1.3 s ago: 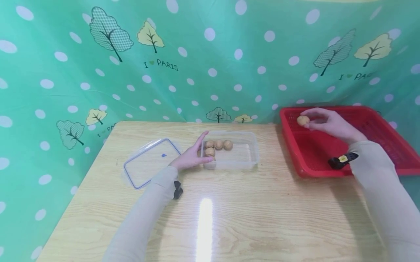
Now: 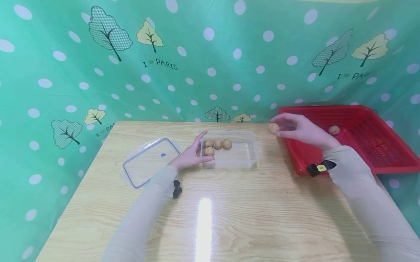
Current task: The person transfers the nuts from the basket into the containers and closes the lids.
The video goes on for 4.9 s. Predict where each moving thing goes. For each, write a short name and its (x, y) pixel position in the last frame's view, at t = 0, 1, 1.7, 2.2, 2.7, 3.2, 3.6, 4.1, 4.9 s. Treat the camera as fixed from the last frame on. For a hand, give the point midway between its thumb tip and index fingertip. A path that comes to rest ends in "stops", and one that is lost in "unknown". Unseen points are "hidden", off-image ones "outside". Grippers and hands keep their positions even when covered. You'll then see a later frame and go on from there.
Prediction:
walnut: (273, 128) (238, 143) (221, 150) stops
right hand: (272, 128) (236, 143) (219, 151) (217, 152) (218, 152) (220, 152) (227, 149) (239, 145) (268, 133)

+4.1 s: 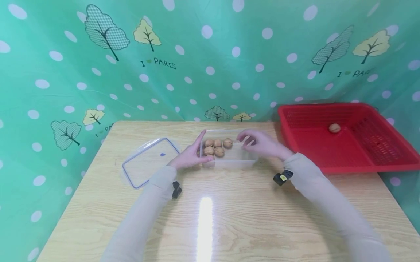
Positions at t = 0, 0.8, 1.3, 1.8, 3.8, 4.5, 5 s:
walnut: (335, 128) (335, 128) (335, 128) (335, 128) (330, 129) (318, 136) (316, 136)
right hand: (238, 144) (268, 132) (293, 121) (311, 116) (331, 129) (321, 136) (317, 138)

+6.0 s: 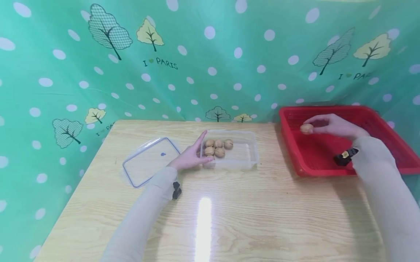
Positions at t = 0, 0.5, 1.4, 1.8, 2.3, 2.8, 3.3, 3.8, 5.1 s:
walnut: (306, 129) (300, 126) (266, 131) (250, 138) (230, 152) (225, 155) (221, 158) stops
right hand: (307, 129) (301, 127) (265, 131) (249, 138) (228, 152) (223, 156) (221, 158) (221, 158) (215, 148)

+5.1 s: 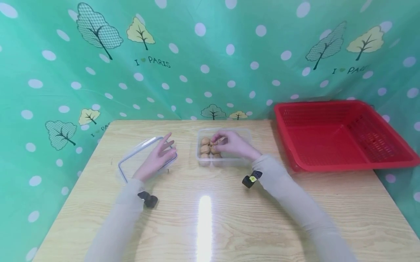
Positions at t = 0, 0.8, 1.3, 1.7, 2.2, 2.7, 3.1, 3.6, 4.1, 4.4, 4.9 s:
clear lid with blue rim: (146, 160) (146, 160) (146, 160) (147, 162) (146, 163) (146, 160) (142, 159) (140, 155) (149, 145) (155, 140) (164, 134)
left hand: (168, 142) (124, 158) (104, 171) (110, 173) (112, 174) (112, 172) (107, 165) (105, 161) (111, 149) (120, 142) (128, 136)
right hand: (209, 146) (187, 143) (174, 143) (159, 148) (160, 147) (166, 143) (165, 147) (165, 144) (176, 142) (188, 136) (196, 133)

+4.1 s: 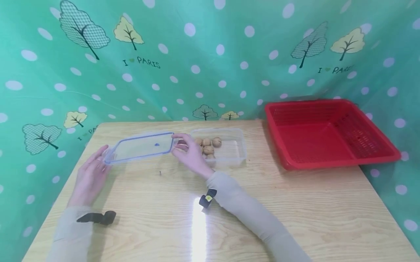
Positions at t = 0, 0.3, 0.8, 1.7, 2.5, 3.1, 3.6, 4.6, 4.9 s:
clear lid with blue rim: (140, 148) (146, 142) (155, 136) (178, 140) (198, 143) (216, 142) (219, 144) (211, 143) (211, 142)
left hand: (100, 153) (109, 145) (118, 139) (141, 142) (163, 144) (181, 142) (185, 143) (180, 142) (180, 139)
right hand: (168, 144) (181, 137) (188, 134) (204, 134) (225, 138) (240, 135) (242, 139) (236, 141) (234, 140)

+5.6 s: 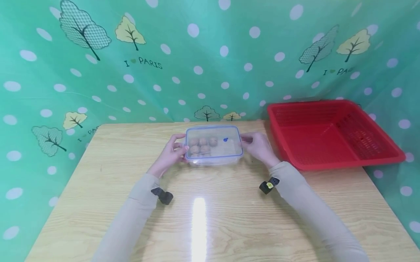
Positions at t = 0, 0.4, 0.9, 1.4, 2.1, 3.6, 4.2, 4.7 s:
left hand: (184, 142) (184, 141) (185, 142) (184, 144) (184, 140) (199, 131) stops
right hand: (239, 140) (239, 140) (239, 140) (238, 140) (238, 140) (238, 141) (219, 131) (211, 132)

